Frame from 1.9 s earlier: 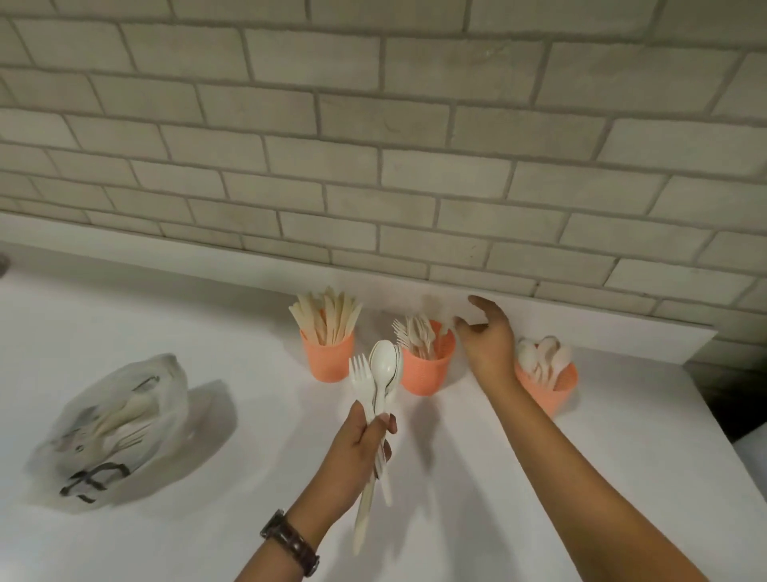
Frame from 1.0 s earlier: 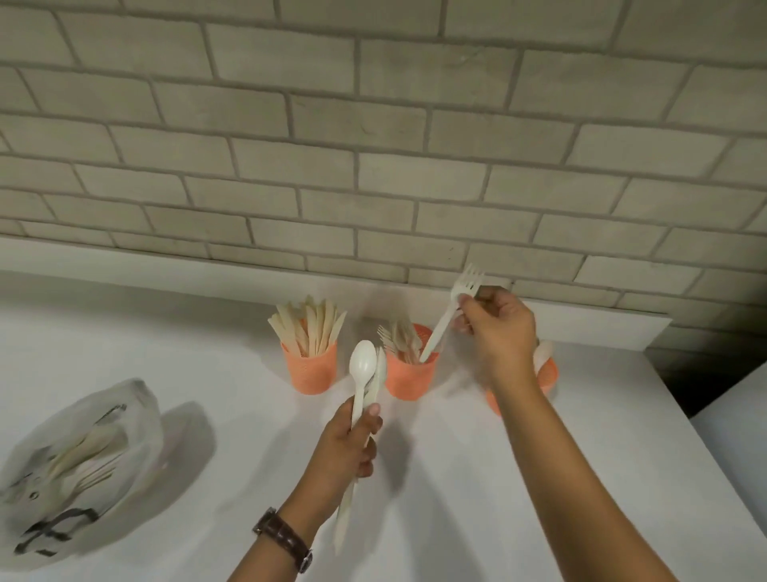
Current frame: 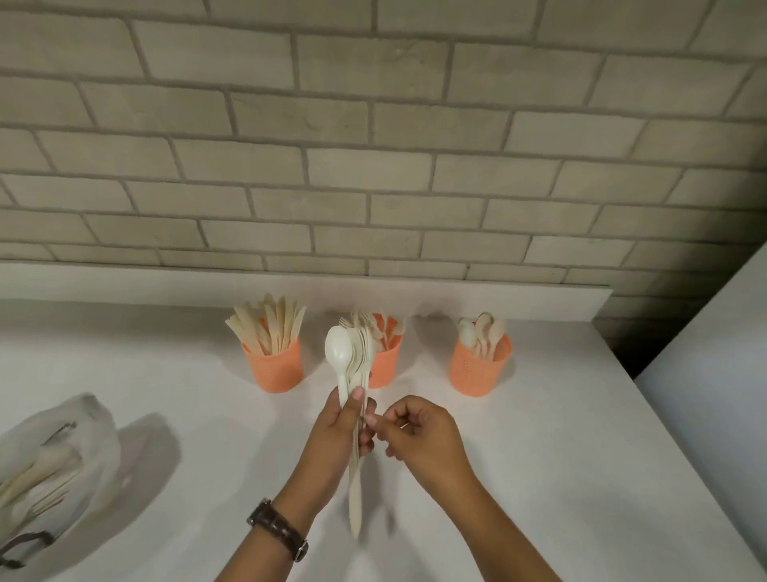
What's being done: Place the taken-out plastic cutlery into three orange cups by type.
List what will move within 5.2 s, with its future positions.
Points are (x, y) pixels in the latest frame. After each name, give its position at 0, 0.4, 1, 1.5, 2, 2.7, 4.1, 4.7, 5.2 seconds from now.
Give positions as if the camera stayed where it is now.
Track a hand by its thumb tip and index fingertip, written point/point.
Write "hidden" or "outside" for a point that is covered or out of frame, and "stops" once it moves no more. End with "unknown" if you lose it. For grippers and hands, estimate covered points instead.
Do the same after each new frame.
translucent plastic bag: (50, 482) (50, 482) (50, 482) (50, 482) (50, 482) (50, 482) (50, 482) (32, 479) (58, 469)
bunch of white plastic cutlery, mostly spoons: (354, 390) (360, 395) (252, 405) (219, 415) (329, 386) (465, 410) (468, 347) hidden hidden
cream plastic knife: (356, 474) (355, 475) (319, 327) (273, 326) hidden hidden hidden hidden hidden
left hand: (364, 386)/(377, 400) (365, 392)/(385, 395) (263, 409)/(276, 414) (237, 417)/(251, 412) (333, 413)/(340, 389) (453, 419)/(466, 416) (178, 472)/(201, 453) (20, 494)/(56, 469) (82, 475)/(80, 466)
right hand: (363, 417)/(383, 430) (361, 394)/(373, 416) (345, 286)/(345, 293) (279, 314)/(277, 292) (333, 393)/(344, 350) (478, 376)/(478, 368) (317, 424)/(305, 421) (66, 475)/(48, 465) (103, 454)/(62, 415)

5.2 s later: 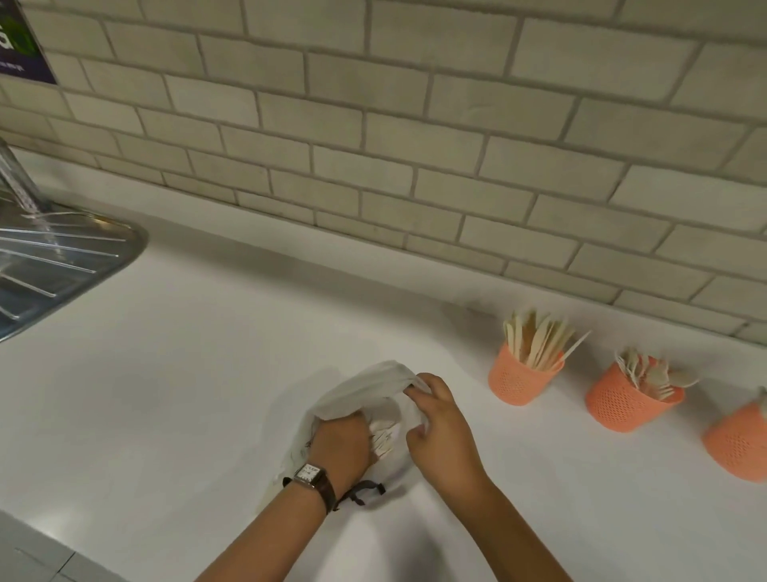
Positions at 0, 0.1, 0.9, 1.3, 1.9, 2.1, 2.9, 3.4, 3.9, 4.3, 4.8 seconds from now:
translucent plastic bag: (366, 426) (366, 426) (378, 428) (385, 443) (361, 457) stops
bunch of white plastic cutlery, mostly forks: hidden hidden (385, 430) (357, 388) (526, 431) (627, 465) (738, 525) (626, 466) (599, 457) (614, 447) (641, 453)
small stack of white plastic forks: hidden hidden hidden hidden hidden hidden outside (721, 489) (690, 375) outside hidden
pair of white plastic forks: hidden hidden hidden hidden hidden hidden hidden hidden hidden (612, 434) (651, 449)
left hand: (373, 435)/(363, 424) (368, 426)/(366, 421) (373, 437)/(382, 419) (375, 404)/(380, 382) (561, 401)/(550, 417) (669, 461)/(657, 473) outside/(759, 509) (655, 451)/(652, 474) (626, 472)/(621, 447) (631, 480)/(641, 460) (653, 473)/(669, 444)
right hand: (425, 430)/(391, 383) (426, 428)/(391, 380) (424, 422)/(399, 374) (423, 425)/(404, 385) (565, 440)/(563, 447) (674, 466)/(671, 478) (766, 504)/(753, 504) (715, 434)/(713, 443) (685, 361)/(697, 345) (691, 425)/(701, 421) (661, 453)/(664, 432)

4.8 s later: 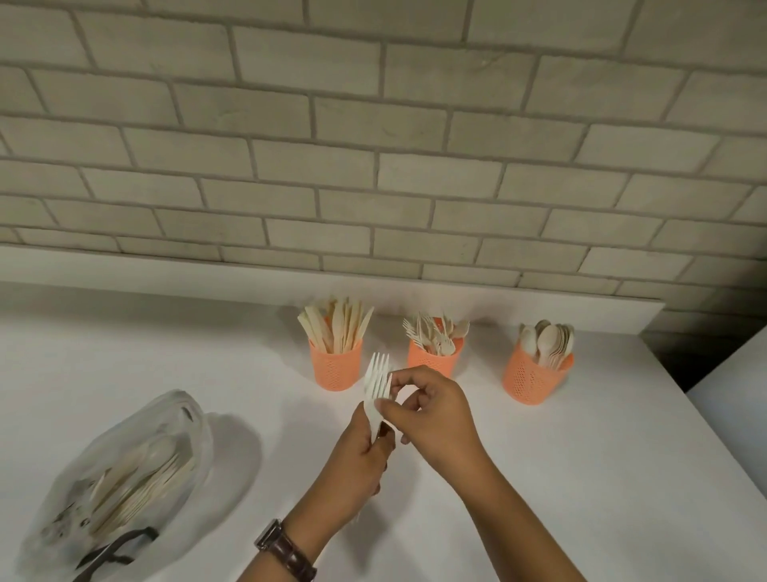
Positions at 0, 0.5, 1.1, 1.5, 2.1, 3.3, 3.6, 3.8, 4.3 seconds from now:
translucent plastic bag: (117, 490) (117, 490) (117, 490) (117, 490) hidden (157, 465) (127, 471) (117, 477) (135, 479)
bunch of white plastic cutlery, mostly forks: (376, 408) (365, 435) (375, 426) (467, 387) (554, 342) hidden hidden hidden hidden
pair of white plastic forks: (376, 402) (451, 307) (445, 338) hidden hidden hidden hidden hidden hidden
large bunch of mixed plastic cutlery: hidden hidden hidden hidden hidden (161, 478) (140, 471) (134, 473) (144, 475)
left hand: (387, 422)/(398, 394) (380, 424)/(389, 425) (374, 419)/(395, 425) (471, 386)/(470, 380) (566, 340)/(541, 331) (136, 490)/(160, 483) (113, 483)/(99, 468) (105, 492)/(81, 477) (127, 491)/(118, 482)
right hand: (375, 404)/(380, 384) (474, 282)/(477, 283) (455, 342)/(459, 331) (521, 426)/(516, 423) (608, 475)/(607, 472) (163, 470)/(187, 448) (145, 469)/(141, 450) (126, 473)/(135, 452) (163, 463)/(155, 443)

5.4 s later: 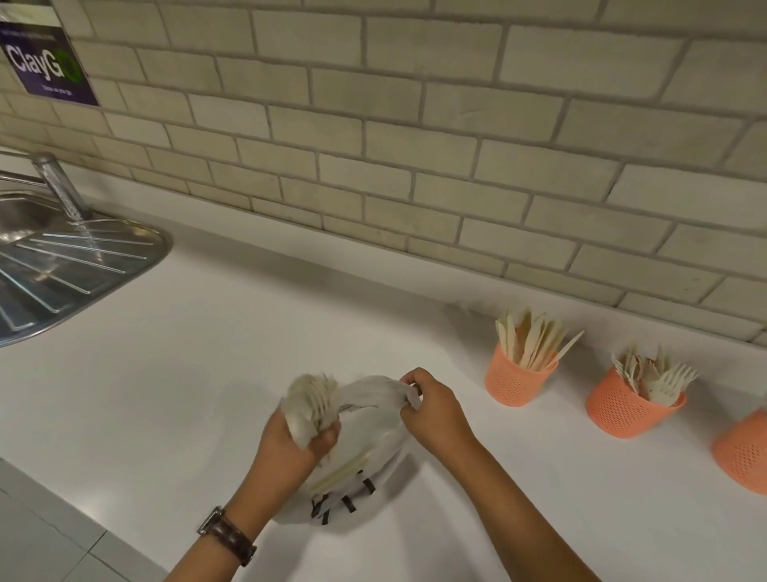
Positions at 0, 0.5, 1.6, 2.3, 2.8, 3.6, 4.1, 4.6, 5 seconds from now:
translucent plastic bag: (357, 446) (304, 431) stops
large bunch of mixed plastic cutlery: (310, 410) (379, 412) outside (680, 493) (638, 450) (727, 509) (719, 522) (597, 483) (542, 471)
white plastic spoon: hidden (375, 446) outside outside outside outside hidden hidden hidden
cream plastic knife: hidden hidden hidden hidden hidden (751, 529) (747, 544) (675, 472) (571, 339)
few white plastic forks: hidden hidden hidden hidden hidden hidden hidden (606, 468) (549, 455)
left hand: (337, 420)/(334, 415) (408, 389)/(404, 385) outside (719, 484)/(707, 493) (677, 435)/(666, 435) outside/(744, 515) outside/(751, 472) (635, 474)/(622, 487) (583, 480)/(579, 447)
right hand: (412, 406)/(399, 392) (431, 396)/(435, 378) outside outside outside outside (765, 460)/(755, 478) (709, 409)/(713, 420) (585, 307)/(577, 310)

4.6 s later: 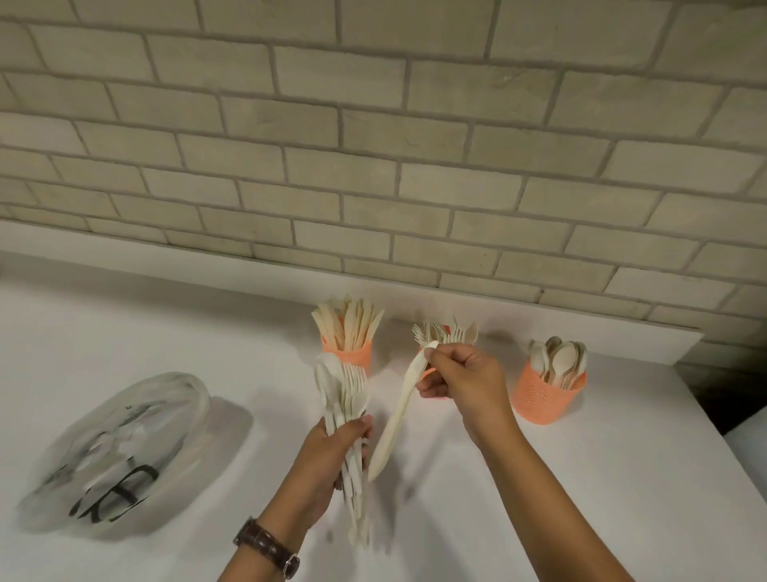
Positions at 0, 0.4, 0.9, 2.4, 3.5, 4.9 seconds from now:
large bunch of mixed plastic cutlery: (346, 434) (293, 432) (352, 428) (362, 413) (408, 424) (370, 425)
cream plastic knife: (399, 410) (358, 316) hidden hidden hidden hidden
few white plastic forks: (356, 420) (300, 417) (360, 411) (472, 330) hidden hidden
white plastic fork: hidden hidden hidden hidden (420, 416) (485, 312)
bunch of cream plastic knives: hidden hidden hidden (384, 449) (414, 459) (383, 457)
left hand: (375, 420)/(370, 433) (320, 432)/(337, 406) (378, 435)/(399, 415) (385, 385)/(392, 380) (436, 436)/(445, 422) (385, 421)/(401, 422)
right hand: (427, 355)/(423, 362) (364, 287)/(361, 290) (390, 375)/(390, 380) (485, 320)/(485, 315) (427, 420)/(425, 407) (513, 281)/(520, 279)

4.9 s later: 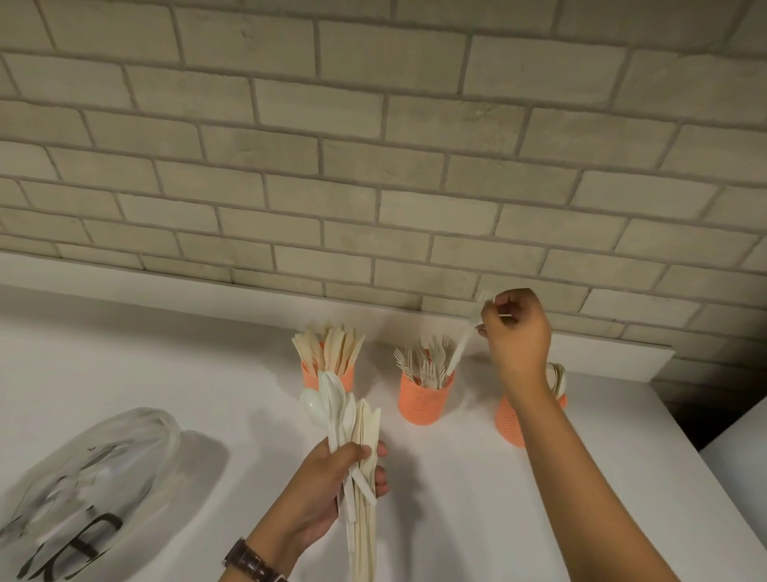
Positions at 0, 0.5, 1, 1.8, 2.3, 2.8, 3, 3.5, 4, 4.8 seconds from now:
large bunch of mixed plastic cutlery: (351, 458) (357, 455) (370, 465) (246, 460) (252, 473) (359, 455) (403, 459) (405, 443) (397, 431) (551, 373)
bunch of cream plastic knives: (364, 492) (374, 484) (390, 496) (355, 326) (326, 356) stops
white plastic spoon: hidden hidden hidden hidden hidden (374, 440) (422, 446) (548, 396) (547, 382) hidden
left hand: (366, 453)/(382, 454) (381, 449)/(397, 451) (402, 466)/(416, 452) (275, 452)/(292, 420) (278, 482)/(310, 441) (382, 465)/(381, 459) (429, 474)/(432, 472) (440, 448)/(455, 433) (406, 431)/(417, 441) (555, 371)/(566, 375)
right hand: (491, 307)/(497, 305) (422, 358)/(432, 366) (379, 446)/(392, 460) (368, 297)/(369, 310) (326, 350)/(339, 321) (381, 428)/(386, 418) (420, 437)/(424, 426) (570, 377)/(570, 364) (546, 380)/(556, 369) (617, 512)/(616, 508)

